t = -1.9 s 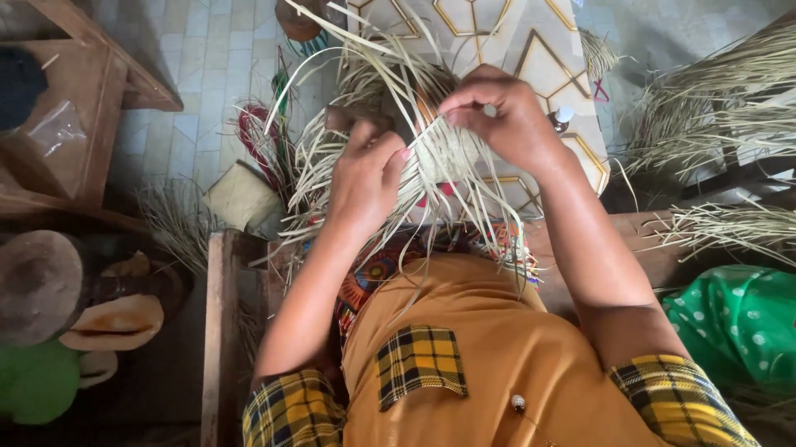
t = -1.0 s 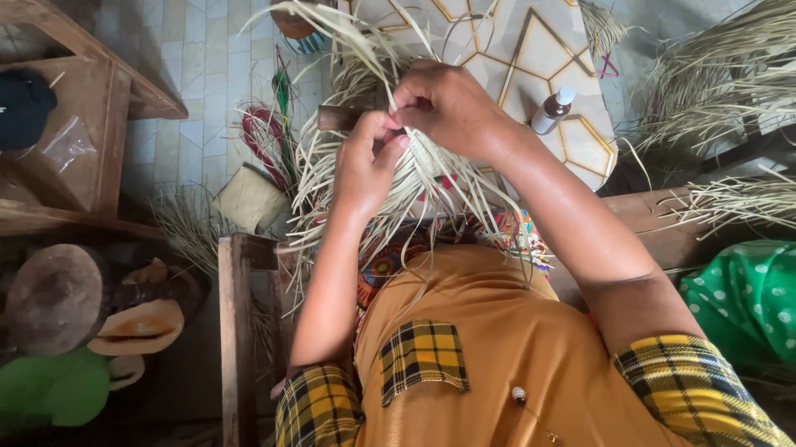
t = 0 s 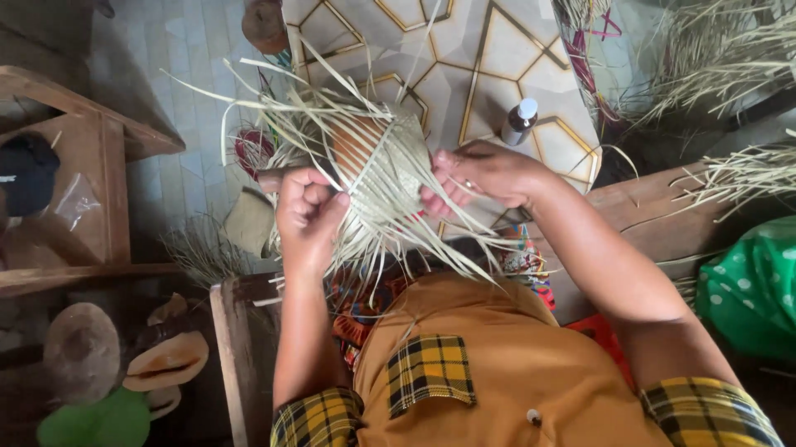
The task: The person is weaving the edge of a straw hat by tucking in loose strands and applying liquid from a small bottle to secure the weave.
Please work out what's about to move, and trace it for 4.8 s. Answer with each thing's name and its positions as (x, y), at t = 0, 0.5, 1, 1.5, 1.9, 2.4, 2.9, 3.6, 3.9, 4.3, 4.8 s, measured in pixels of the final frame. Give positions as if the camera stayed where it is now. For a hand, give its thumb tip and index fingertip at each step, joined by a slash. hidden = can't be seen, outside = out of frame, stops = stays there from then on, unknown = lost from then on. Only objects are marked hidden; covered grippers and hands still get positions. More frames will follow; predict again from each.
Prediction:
partly woven straw hat on a wooden form: (386, 161) (376, 160) (372, 153) (374, 151) (352, 149) (355, 151) (346, 155) (365, 157) (359, 150) (340, 144) (328, 141)
left hand: (346, 196)/(326, 182) (349, 197)/(337, 197) (355, 202)/(341, 203) (342, 204)/(339, 204) (330, 204)/(331, 208) (331, 197)/(330, 204) (336, 198)/(331, 206) (342, 196)/(335, 207) (341, 196)/(335, 205) (325, 203)/(315, 201) (318, 208)/(317, 211)
right hand: (433, 145)/(429, 191) (375, 118)/(390, 140) (395, 192)/(408, 222) (402, 207)/(423, 228) (357, 142)/(370, 171) (356, 213)/(371, 227) (327, 143)/(327, 149) (384, 129)/(380, 126) (377, 166)/(364, 144) (336, 191)/(333, 149) (305, 201)/(302, 137)

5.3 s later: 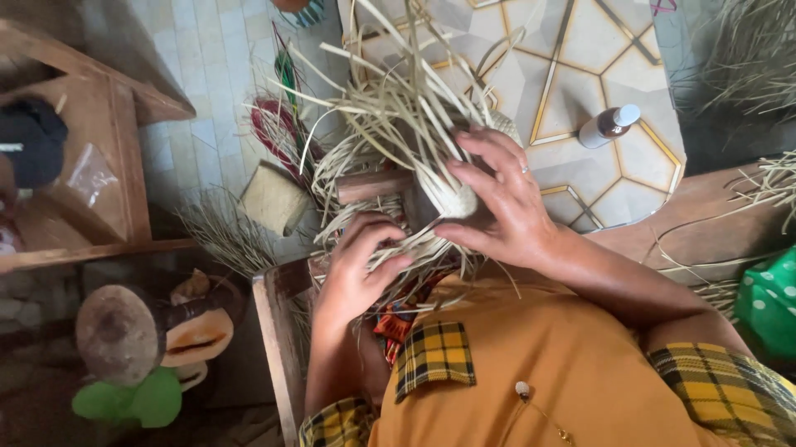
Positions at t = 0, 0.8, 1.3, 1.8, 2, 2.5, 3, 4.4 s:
partly woven straw hat on a wooden form: (458, 161) (520, 154) (527, 154) (506, 166) (498, 173) (483, 164) (514, 156) (525, 145)
left hand: (412, 252)/(407, 233) (567, 160)/(486, 129) (556, 118)/(497, 88) (459, 195)/(446, 205) (454, 209)/(449, 217) (442, 235)/(441, 237) (467, 247)/(474, 230) (524, 141)/(533, 116)
right hand: (435, 224)/(451, 161) (544, 154)/(537, 129) (541, 156)/(539, 136) (533, 139)/(527, 115) (518, 158)/(521, 150) (473, 219)/(465, 215) (469, 222)/(476, 218) (618, 117)/(668, 80)

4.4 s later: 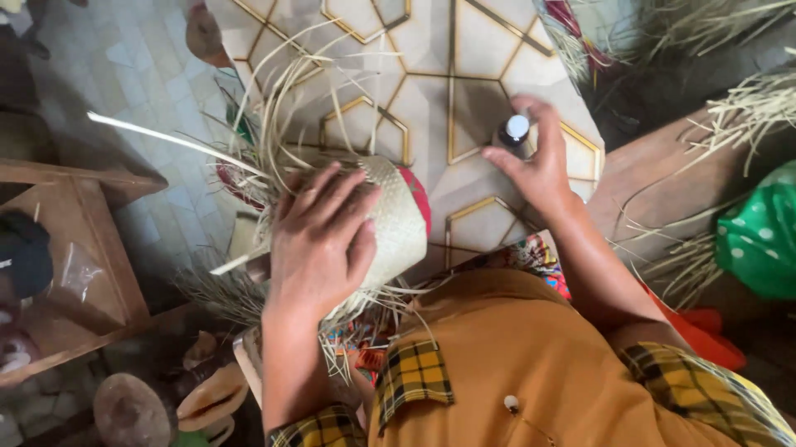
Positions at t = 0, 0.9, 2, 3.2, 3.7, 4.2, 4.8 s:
partly woven straw hat on a wooden form: (373, 221) (352, 200) (363, 183) (359, 185) (367, 188) stops
small brown bottle with white cap: (514, 134) (369, 135) (351, 131) (362, 138) (378, 142) (373, 130) (364, 140)
left hand: (369, 219)/(376, 190) (358, 215)/(354, 175) (359, 209)/(363, 166) (355, 210)/(360, 169) (362, 213)/(367, 168) stops
right hand: (487, 148)/(523, 103) (314, 80)/(326, 107) (299, 74)/(322, 96) (303, 90)/(327, 106) (329, 83)/(339, 105) (325, 64)/(342, 92) (313, 81)/(333, 105)

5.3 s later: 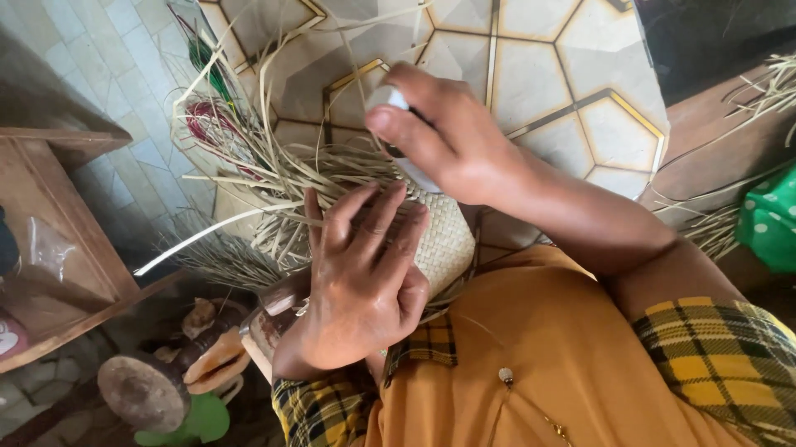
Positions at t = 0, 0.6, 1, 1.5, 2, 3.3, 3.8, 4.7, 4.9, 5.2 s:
small brown bottle with white cap: (404, 143) (414, 143) (444, 158) (448, 152) (455, 166) (447, 184) (501, 228) (462, 194) (518, 233) (466, 214)
left hand: (412, 263)/(423, 209) (412, 262)/(424, 213) (413, 265)/(427, 216) (414, 264)/(429, 216) (411, 265)/(427, 216) (413, 259)/(419, 211) (402, 261)/(406, 201) (408, 264)/(416, 202) stops
right hand: (376, 111)/(384, 124) (391, 116)/(393, 121) (434, 124)/(421, 128) (445, 98)/(423, 119) (448, 115)/(425, 131) (459, 158)/(431, 157) (531, 207)/(493, 197) (493, 172)/(454, 161) (547, 210)/(511, 205) (500, 171)/(450, 181)

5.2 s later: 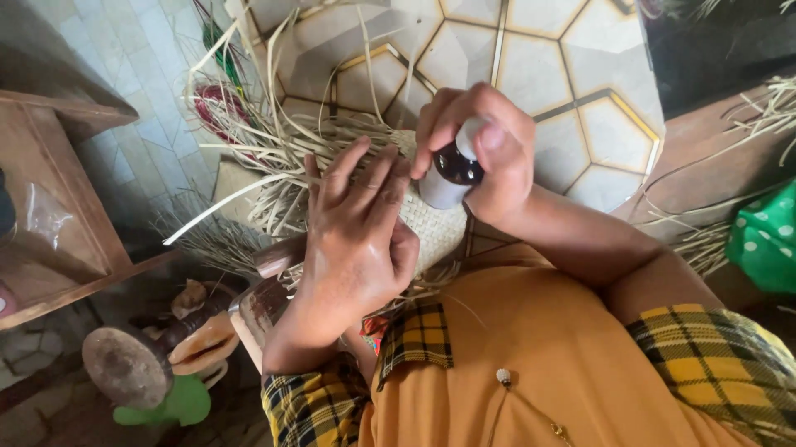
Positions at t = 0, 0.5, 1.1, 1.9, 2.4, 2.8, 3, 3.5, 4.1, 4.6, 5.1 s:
partly woven straw hat on a wooden form: (410, 205) (409, 202) (410, 209) (396, 215) (399, 221) (405, 232) (403, 223) (406, 220) (402, 218) (403, 193) (399, 147)
small brown bottle with white cap: (453, 168) (458, 175) (463, 159) (496, 247) (505, 254) (462, 184) (506, 253) (504, 212) (499, 224) (454, 56) (417, 37)
left hand: (395, 219)/(406, 164) (396, 216)/(404, 165) (392, 219)/(404, 163) (398, 226)/(398, 171) (397, 230)/(402, 175) (393, 230)/(404, 174) (395, 227)/(404, 175) (394, 222)/(400, 170) (394, 225)/(401, 170) (392, 219)/(404, 160) (389, 193)/(397, 137)
right hand: (485, 122)/(440, 139) (495, 148)/(452, 162) (503, 118)/(454, 140) (528, 241)/(490, 233) (543, 243)/(496, 233) (496, 143)/(450, 166) (548, 231)/(495, 226) (539, 187)/(493, 184) (546, 202)/(494, 191) outside/(427, 29) outside/(394, 37)

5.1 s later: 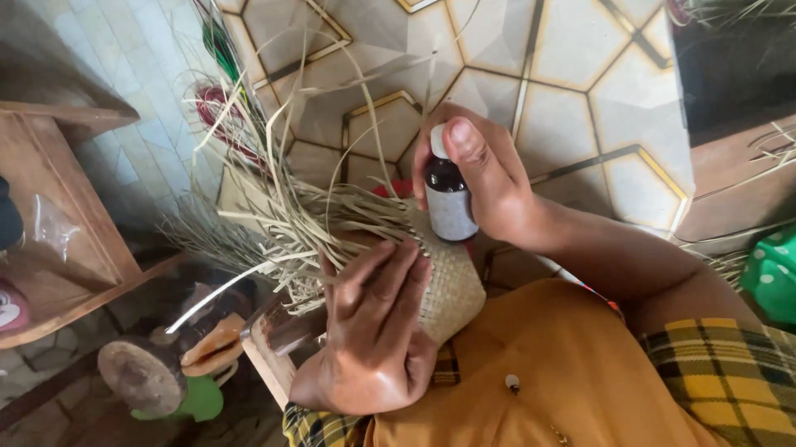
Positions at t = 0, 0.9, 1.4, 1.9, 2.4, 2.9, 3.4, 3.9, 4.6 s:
partly woven straw hat on a wooden form: (423, 273) (425, 267) (419, 254) (417, 247) (409, 252) (410, 256) (422, 271) (426, 296) (422, 351)
small brown bottle with white cap: (448, 189) (433, 169) (410, 158) (433, 154) (391, 160) (390, 174) (398, 189) (411, 208) (493, 285)
left hand: (412, 322)/(421, 266) (406, 321)/(424, 264) (385, 304)/(424, 256) (388, 296)/(424, 260) (381, 294)/(424, 264) (385, 304)/(421, 261) (401, 325)/(426, 269) (415, 337)/(425, 283) (411, 359)/(427, 315)
right hand: (449, 122)/(421, 169) (458, 102)/(413, 144) (400, 93)/(379, 152) (418, 88)/(402, 152) (378, 102)/(366, 156) (366, 119)/(368, 173) (387, 136)/(375, 182) (409, 156)/(397, 182) (522, 241)/(479, 239)

